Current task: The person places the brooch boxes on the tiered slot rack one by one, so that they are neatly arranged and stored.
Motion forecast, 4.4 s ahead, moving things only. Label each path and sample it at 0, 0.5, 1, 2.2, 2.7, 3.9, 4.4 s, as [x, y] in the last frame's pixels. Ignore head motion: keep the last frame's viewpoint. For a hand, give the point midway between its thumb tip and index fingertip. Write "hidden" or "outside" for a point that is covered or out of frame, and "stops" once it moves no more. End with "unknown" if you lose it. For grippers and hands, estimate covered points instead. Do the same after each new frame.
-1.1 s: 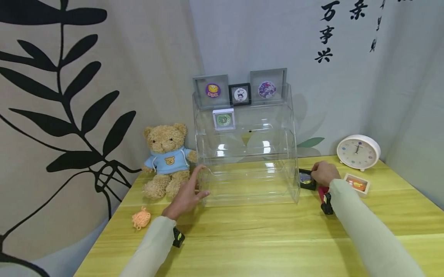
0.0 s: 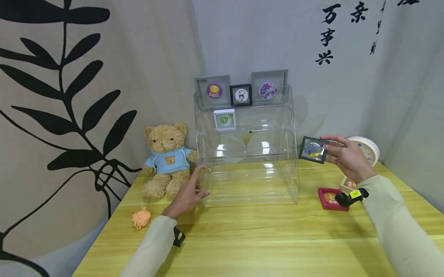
black brooch box with purple and yellow badge: [314, 150] [298, 125] [264, 109] [250, 119] stops
right hand: [317, 141] [301, 117] [265, 105] [252, 113] [273, 121] [327, 188] [329, 191]

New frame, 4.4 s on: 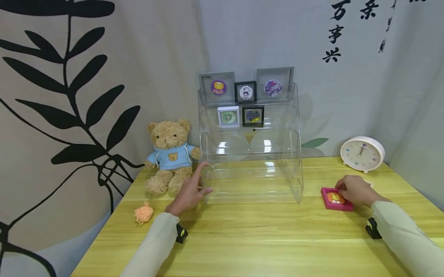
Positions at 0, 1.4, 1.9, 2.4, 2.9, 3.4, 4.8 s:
pink brooch box: [336, 199] [324, 182] [295, 157] [263, 139] [246, 137] [235, 142] [232, 142]
right hand: [333, 192] [326, 171] [299, 148] [265, 134] [246, 132] [236, 137] [335, 170]

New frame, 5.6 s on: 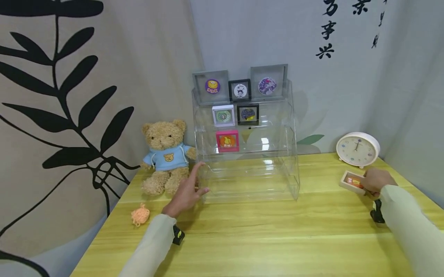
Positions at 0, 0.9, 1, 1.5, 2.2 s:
cream brooch box with orange badge: hidden [339, 168] [337, 162] [302, 143] hidden

